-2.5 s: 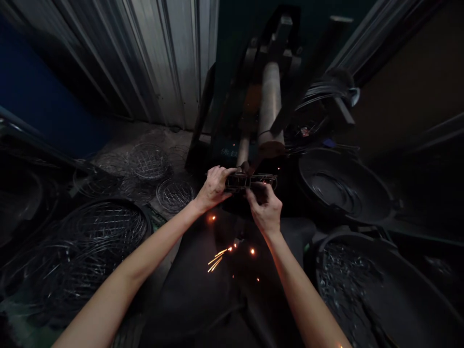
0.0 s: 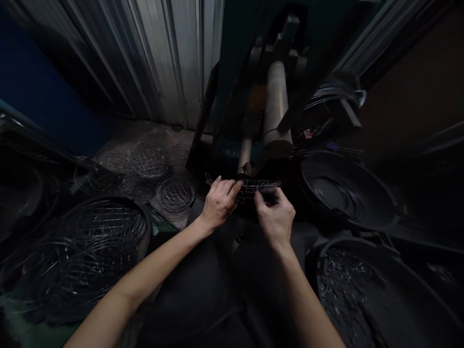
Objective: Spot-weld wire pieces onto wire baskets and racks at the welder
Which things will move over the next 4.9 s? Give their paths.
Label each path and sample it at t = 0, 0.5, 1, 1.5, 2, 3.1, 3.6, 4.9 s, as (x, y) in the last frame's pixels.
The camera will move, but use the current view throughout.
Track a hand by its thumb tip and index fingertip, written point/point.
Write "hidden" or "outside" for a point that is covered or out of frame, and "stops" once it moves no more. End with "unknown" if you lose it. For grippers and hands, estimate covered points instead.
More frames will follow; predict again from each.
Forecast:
round wire basket: (245, 191) (249, 200) (250, 202) (246, 198) (246, 191) (244, 181) (247, 195) (258, 237)
short wire piece: (256, 190) (270, 203) (261, 200) (254, 194) (252, 189) (251, 180) hidden hidden
left hand: (234, 201)/(244, 185) (233, 207)/(237, 187) (236, 210)/(240, 190) (234, 207)/(240, 188) (234, 199)/(241, 181) (233, 189)/(241, 174) (233, 201)/(240, 182) (240, 242)/(256, 217)
right hand: (257, 190)/(259, 194) (272, 203)/(273, 206) (262, 203)/(261, 204) (253, 197)/(254, 203) (254, 192)/(252, 196) (252, 186)/(252, 190) (322, 232)/(321, 225) (273, 240)/(273, 243)

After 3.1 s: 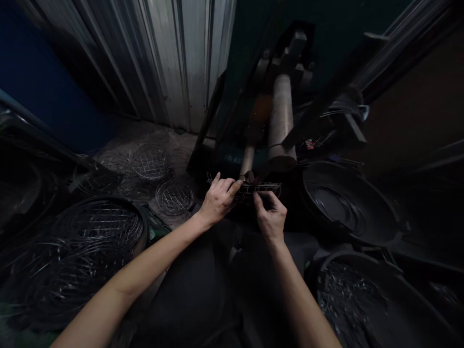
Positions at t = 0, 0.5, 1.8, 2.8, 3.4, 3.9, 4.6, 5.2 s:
round wire basket: (246, 189) (250, 204) (259, 249) (253, 218) (249, 212) (248, 202) (248, 193) (250, 217)
short wire piece: hidden hidden (275, 252) (276, 225) (258, 208) (255, 200) (254, 190) hidden
left hand: (235, 197)/(243, 182) (234, 209)/(242, 190) (239, 253)/(258, 227) (239, 223)/(248, 201) (235, 219)/(247, 200) (234, 210)/(245, 190) (234, 200)/(244, 181) (241, 223)/(249, 199)
right hand: (255, 195)/(254, 200) (327, 248)/(324, 239) (275, 254)/(274, 256) (278, 227)/(278, 230) (259, 211)/(256, 215) (255, 203)/(254, 208) (255, 195)/(254, 198) (331, 261)/(330, 258)

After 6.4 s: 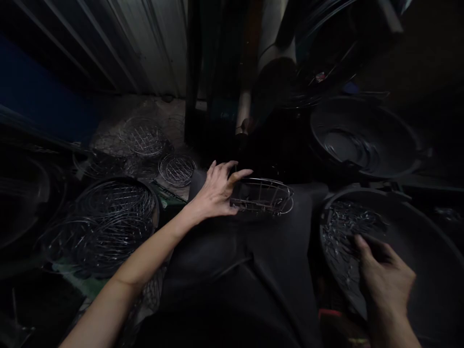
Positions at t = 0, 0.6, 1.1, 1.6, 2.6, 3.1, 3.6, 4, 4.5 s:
round wire basket: (254, 195) (255, 197) (248, 159) (247, 149) (245, 142) (245, 140) (255, 171) (269, 214) (243, 216)
short wire piece: hidden (264, 192) (251, 154) (249, 146) (248, 142) (245, 142) hidden hidden hidden
left hand: (243, 211)/(248, 172) (238, 203)/(250, 181) (224, 165)/(240, 143) (229, 157)/(237, 137) (227, 148)/(237, 130) (229, 146)/(238, 130) (231, 177)/(243, 156) (235, 221)/(248, 206) (205, 225)/(214, 224)
right hand: (355, 238)/(356, 237) (263, 195)/(264, 199) (251, 160)/(252, 164) (250, 152)/(251, 157) (248, 147)/(248, 151) (247, 147)/(246, 149) (357, 209)/(359, 201) (410, 257)/(409, 249) (353, 231)/(354, 221)

